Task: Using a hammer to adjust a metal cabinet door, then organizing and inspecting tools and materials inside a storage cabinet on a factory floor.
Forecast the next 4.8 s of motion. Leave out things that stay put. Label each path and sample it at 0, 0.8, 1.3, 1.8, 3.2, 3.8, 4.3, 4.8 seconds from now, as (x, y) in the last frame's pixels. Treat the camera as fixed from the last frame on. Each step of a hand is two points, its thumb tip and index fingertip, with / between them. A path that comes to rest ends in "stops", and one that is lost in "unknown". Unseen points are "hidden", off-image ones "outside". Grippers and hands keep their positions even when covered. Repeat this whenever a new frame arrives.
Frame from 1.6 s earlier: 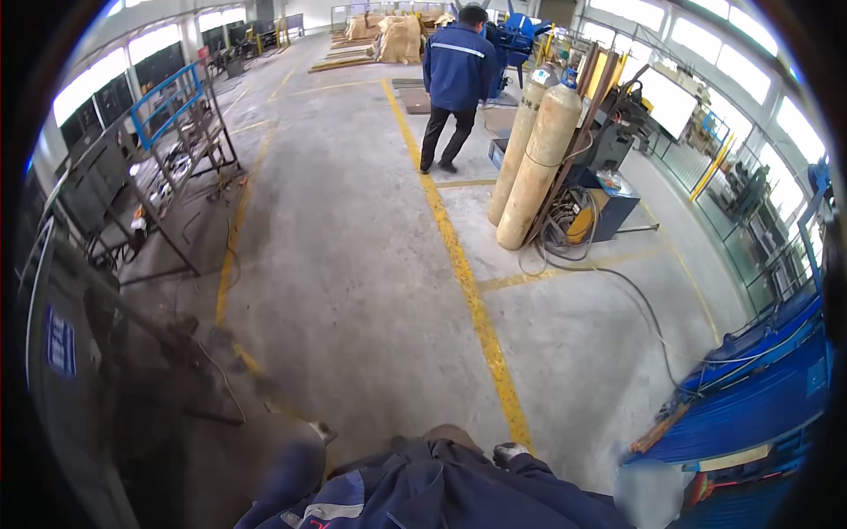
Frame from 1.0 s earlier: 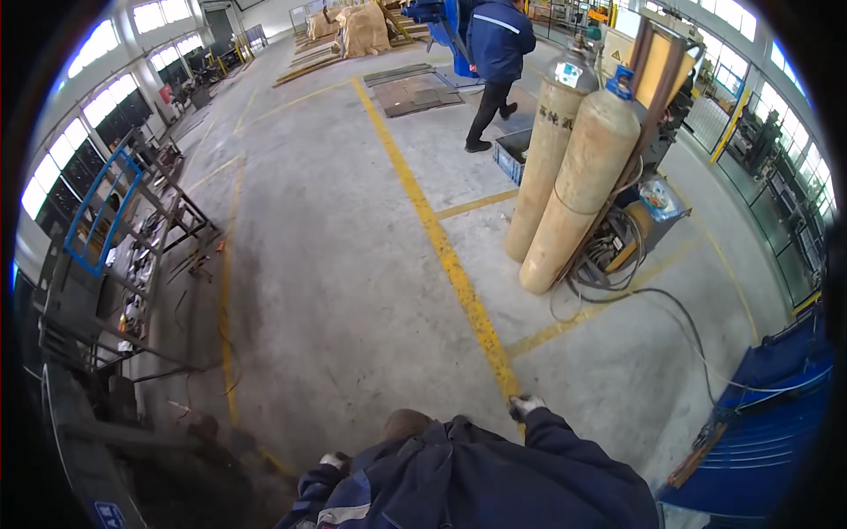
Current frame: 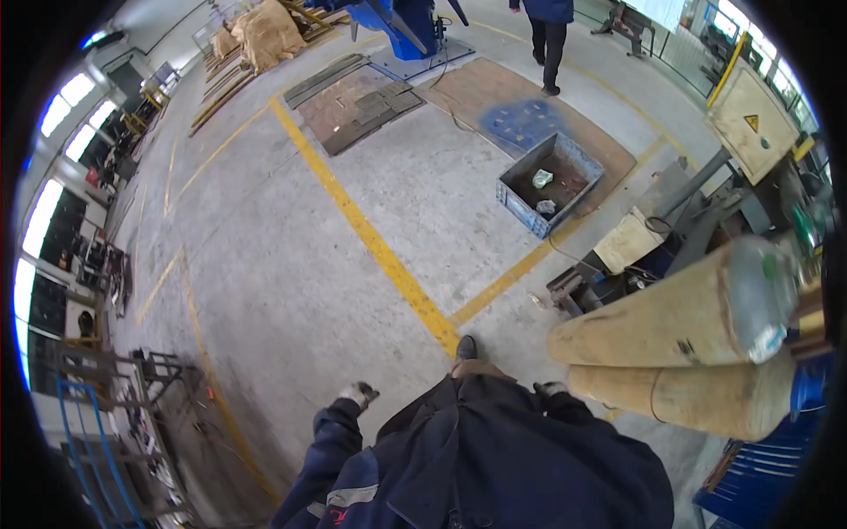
left hand: (377, 394)/(369, 392) (382, 140)/(375, 145) (413, 86)/(411, 92) (466, 45)/(462, 48) (505, 3)/(503, 5) outside outside outside
right hand: (535, 386)/(537, 397) (510, 185)/(507, 189) (525, 96)/(525, 103) (552, 51)/(552, 53) (556, 9)/(556, 10) outside outside outside

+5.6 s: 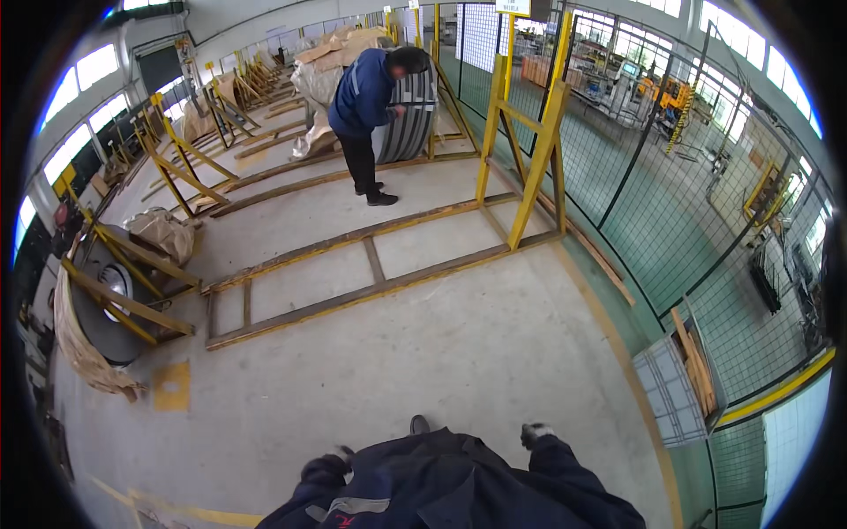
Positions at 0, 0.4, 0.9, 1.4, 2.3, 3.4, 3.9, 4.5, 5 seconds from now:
left hand: (361, 457)/(354, 459) (371, 355)/(367, 356) (372, 328)/(366, 333) (376, 255)/(373, 260) (368, 223)/(365, 229) (378, 185)/(376, 189) (379, 186)/(379, 189) (384, 182)/(383, 186) (388, 190)/(387, 193)
right hand: (524, 426)/(523, 434) (511, 406)/(514, 415) (499, 264)/(500, 270) (495, 249)/(496, 255) (466, 193)/(469, 198) (456, 164)/(458, 168) (450, 164)/(451, 167) (450, 157)/(454, 162) (452, 164)/(454, 168)

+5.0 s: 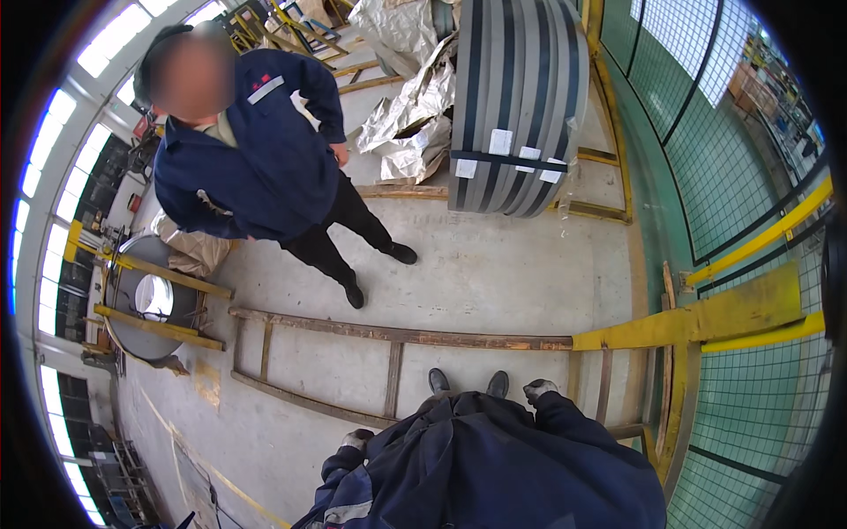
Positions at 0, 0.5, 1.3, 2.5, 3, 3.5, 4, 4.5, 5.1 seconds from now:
left hand: (368, 439)/(371, 434) (381, 438)/(377, 435) (367, 441)/(366, 444) (367, 424)/(367, 424) (378, 437)/(376, 438) (405, 467)/(402, 469) (371, 443)/(372, 444) (369, 441)/(370, 435) (352, 409)/(351, 410)
right hand: (525, 389)/(527, 390) (523, 387)/(530, 390) (498, 362)/(504, 363) (515, 377)/(515, 383) (489, 340)/(499, 349) (478, 329)/(485, 331) (424, 325)/(428, 325) (416, 308)/(425, 310) (403, 268)/(411, 271)

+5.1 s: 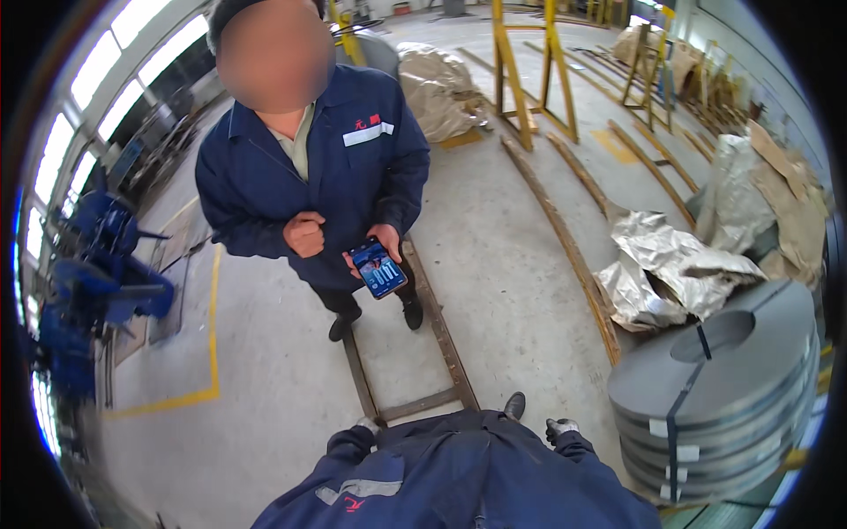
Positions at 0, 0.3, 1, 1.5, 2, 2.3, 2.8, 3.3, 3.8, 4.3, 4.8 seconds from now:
left hand: (381, 429)/(378, 424) (416, 428)/(409, 425) (416, 435)/(410, 433) (406, 432)/(405, 431) (421, 411)/(418, 410) (430, 398)/(426, 396) (439, 400)/(434, 396) (430, 425)/(427, 420) (422, 432)/(420, 429) (422, 427)/(416, 425) (421, 438)/(416, 438)
right hand: (548, 420)/(548, 429) (565, 400)/(567, 407) (560, 389)/(561, 397) (552, 393)/(554, 404) (560, 411)/(559, 421) (565, 425)/(564, 432) (566, 430)/(566, 432) (580, 395)/(581, 406) (566, 374)/(569, 383) (568, 380)/(566, 383) (563, 391)/(566, 402)

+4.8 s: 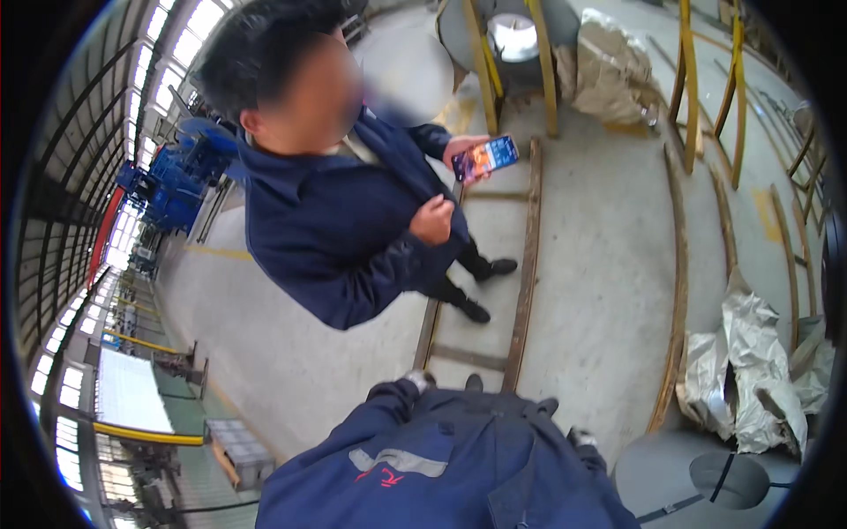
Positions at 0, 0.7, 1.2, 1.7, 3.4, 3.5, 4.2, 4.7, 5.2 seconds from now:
left hand: (433, 389)/(431, 387) (439, 383)/(438, 378) (441, 383)/(441, 379) (442, 384)/(441, 379) (444, 386)/(440, 381) (445, 386)/(441, 381) (486, 348)/(485, 344) (527, 280)/(524, 281) (530, 244)/(526, 247)
right hand: (575, 427)/(571, 439) (582, 427)/(579, 435) (579, 433)/(578, 434) (583, 425)/(581, 431) (583, 427)/(580, 436) (584, 427)/(581, 436) (600, 430)/(597, 431) (643, 363)/(634, 378) (658, 284)/(656, 293)

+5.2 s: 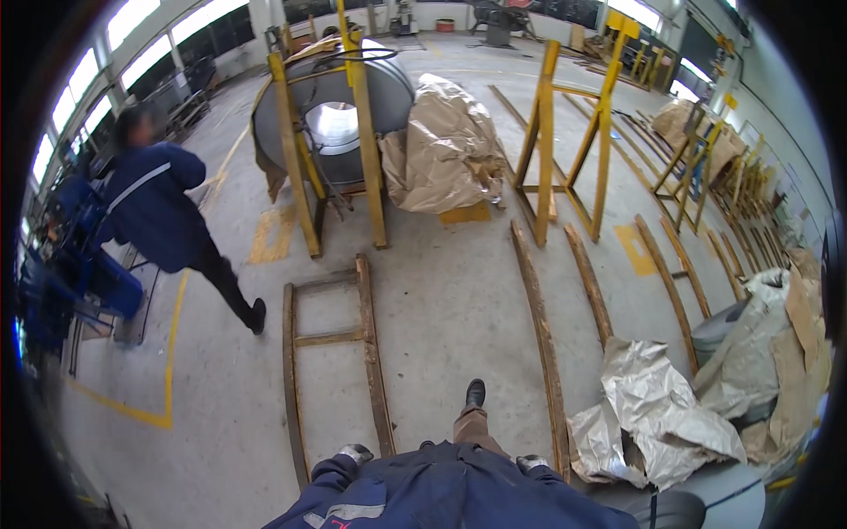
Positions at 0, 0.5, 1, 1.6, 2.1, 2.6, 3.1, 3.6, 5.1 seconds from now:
left hand: (372, 454)/(370, 453) (378, 408)/(375, 411) (380, 388)/(378, 393) (342, 335)/(343, 340) (327, 310)/(326, 319) (324, 313)/(324, 318) (261, 277)/(263, 282) (225, 253)/(226, 259) (215, 142)/(215, 144)
right hand: (522, 458)/(522, 465) (515, 352)/(515, 357) (498, 324)/(504, 337) (454, 263)/(457, 268) (398, 222)/(402, 226) (353, 202)/(362, 206) (331, 193)/(334, 197) (284, 193)/(289, 196) (263, 144)/(267, 146)

